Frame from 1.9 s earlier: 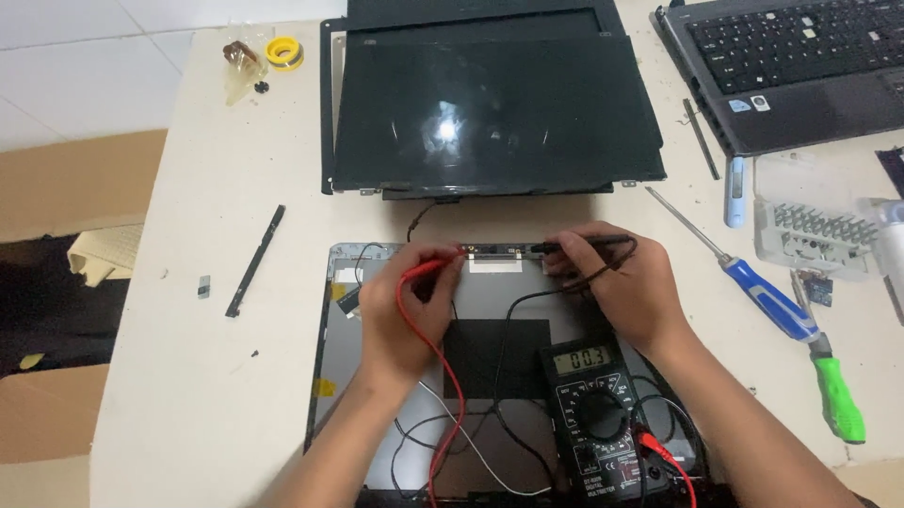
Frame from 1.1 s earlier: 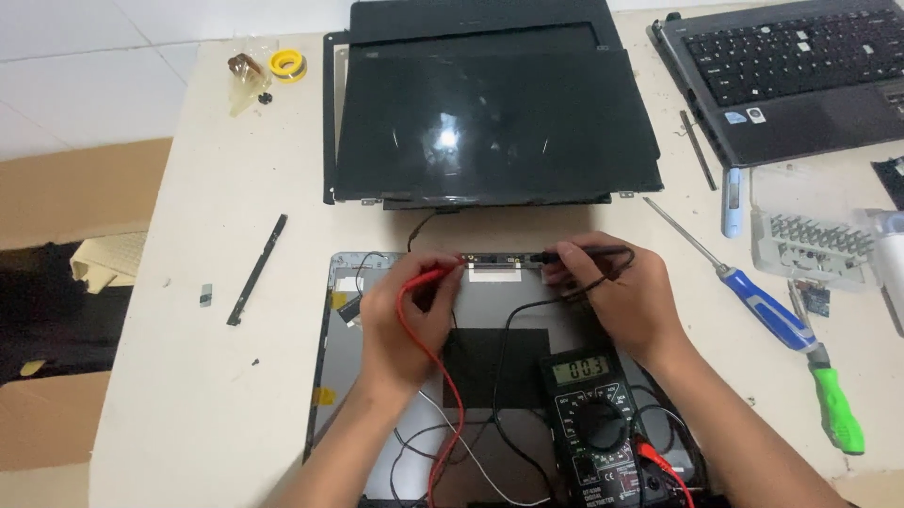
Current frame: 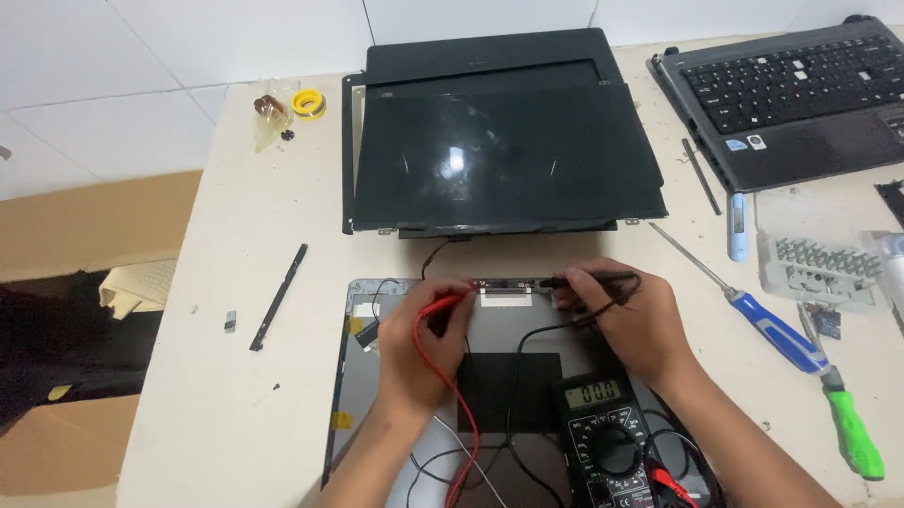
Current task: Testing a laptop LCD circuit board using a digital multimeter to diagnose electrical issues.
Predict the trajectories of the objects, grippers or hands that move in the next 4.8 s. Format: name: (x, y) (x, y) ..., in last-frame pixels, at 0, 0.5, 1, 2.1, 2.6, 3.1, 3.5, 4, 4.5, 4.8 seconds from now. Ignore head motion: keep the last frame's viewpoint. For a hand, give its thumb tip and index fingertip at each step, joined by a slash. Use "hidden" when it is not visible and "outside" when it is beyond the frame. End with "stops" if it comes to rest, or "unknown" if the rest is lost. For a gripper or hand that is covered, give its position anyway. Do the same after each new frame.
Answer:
red multimeter probe: (445, 302) (444, 303) (445, 303) (445, 305) (431, 313) (585, 449) (592, 486) (589, 490) (598, 481) (601, 480)
black multimeter probe: (583, 279) (585, 281) (585, 281) (586, 281) (587, 282) (641, 277) (687, 299) (625, 335) (620, 339) (617, 343)
left hand: (470, 298)/(469, 287) (470, 300)/(469, 287) (470, 300)/(472, 289) (470, 298)/(469, 288) (454, 308)/(463, 303) (588, 464)/(593, 417) (589, 475)/(612, 434) (604, 463)/(627, 443) (608, 461)/(625, 443) (592, 469)/(625, 443)
right hand: (560, 270)/(552, 279) (561, 271)/(554, 280) (566, 271)/(558, 281) (565, 272)/(557, 278) (575, 274)/(558, 282) (642, 258)/(622, 272) (688, 250)/(692, 325) (603, 297)/(619, 362) (595, 303)/(617, 364) (596, 304)/(614, 365)

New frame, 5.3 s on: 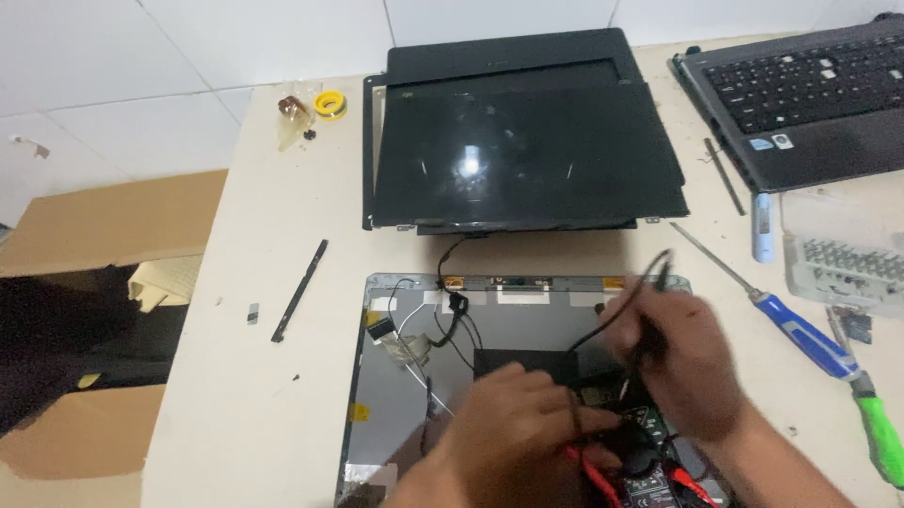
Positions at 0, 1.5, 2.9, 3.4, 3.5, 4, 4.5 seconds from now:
red multimeter probe: (590, 470) (454, 288) stops
black multimeter probe: (648, 327) (599, 280) stops
left hand: (615, 454)/(614, 423) (477, 284)/(473, 268) stops
right hand: (627, 297)/(638, 347) (592, 264)/(578, 280) (585, 269)/(578, 280) (579, 272)/(575, 279) (582, 270)/(574, 280) stops

